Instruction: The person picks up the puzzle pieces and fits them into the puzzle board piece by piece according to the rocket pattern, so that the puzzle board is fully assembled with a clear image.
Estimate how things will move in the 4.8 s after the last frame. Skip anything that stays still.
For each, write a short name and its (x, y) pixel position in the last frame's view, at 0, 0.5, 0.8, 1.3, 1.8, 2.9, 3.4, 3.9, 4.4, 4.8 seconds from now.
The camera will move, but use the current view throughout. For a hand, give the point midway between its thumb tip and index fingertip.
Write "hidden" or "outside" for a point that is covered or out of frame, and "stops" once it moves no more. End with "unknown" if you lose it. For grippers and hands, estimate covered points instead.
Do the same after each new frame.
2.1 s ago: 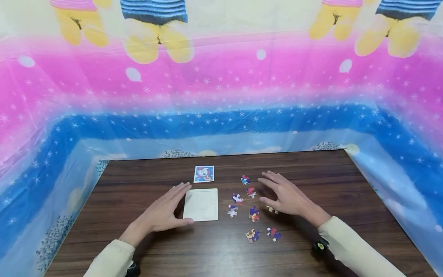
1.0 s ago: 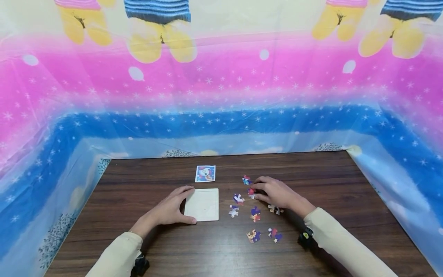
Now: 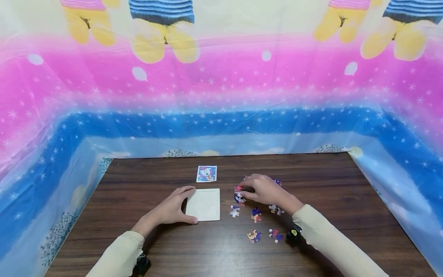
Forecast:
red and pink puzzle piece: (238, 190) (222, 191) (213, 192) (201, 194) (199, 196) (194, 195) stops
right hand: (234, 188) (218, 189) (210, 190) (199, 192) (196, 193) (203, 190) (223, 185) (239, 185) (253, 189) (257, 192)

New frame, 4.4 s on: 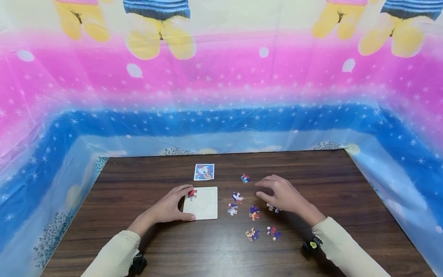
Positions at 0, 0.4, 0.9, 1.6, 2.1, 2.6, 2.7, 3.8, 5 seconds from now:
right hand: (250, 187) (255, 190) (251, 193) (267, 183) (270, 181) (263, 182) (260, 183) (233, 192) (236, 192)

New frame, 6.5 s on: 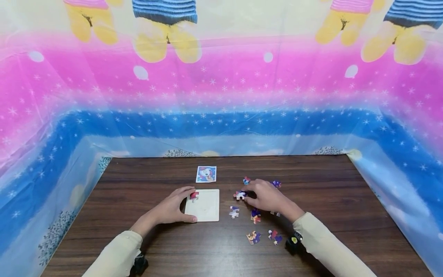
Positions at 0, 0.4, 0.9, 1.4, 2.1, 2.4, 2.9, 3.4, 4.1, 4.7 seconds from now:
white, pink and purple puzzle piece: (240, 195) (228, 194) (212, 193) (203, 194) stops
right hand: (238, 192) (226, 191) (211, 190) (203, 191) (201, 192) (201, 193) (202, 192) (213, 189) (237, 188) (257, 189)

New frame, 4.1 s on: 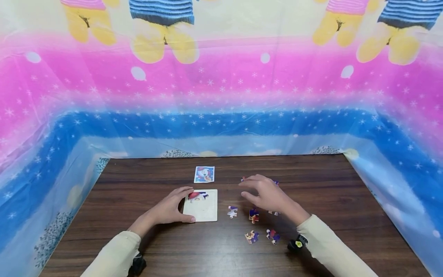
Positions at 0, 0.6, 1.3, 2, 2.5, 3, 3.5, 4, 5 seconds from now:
right hand: (235, 187) (255, 189) (264, 193) (268, 199) (261, 200) (264, 189) (268, 181) stops

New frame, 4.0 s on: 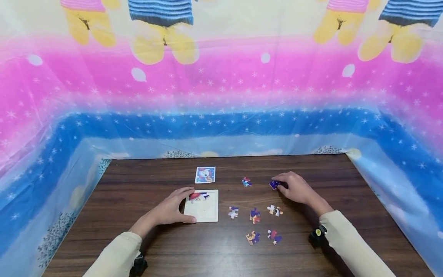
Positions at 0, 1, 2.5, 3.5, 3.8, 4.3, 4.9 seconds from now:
dark purple puzzle piece: (275, 185) (276, 186) (264, 183) (222, 192) (215, 194) (210, 196) (210, 196)
right hand: (268, 180) (269, 182) (258, 179) (219, 188) (212, 191) (208, 193) (207, 193)

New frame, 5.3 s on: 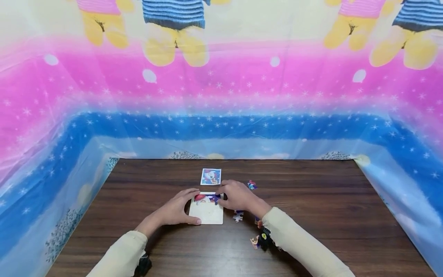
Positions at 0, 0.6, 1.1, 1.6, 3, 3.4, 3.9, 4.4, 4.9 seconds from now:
white and lavender puzzle piece: (238, 216) (238, 216) (238, 216) (238, 216) (239, 213) (239, 212) (240, 213) (237, 208) (219, 204)
right hand: (212, 195) (213, 196) (214, 194) (223, 193) (235, 207) (234, 211) (236, 209) (233, 206) (215, 202)

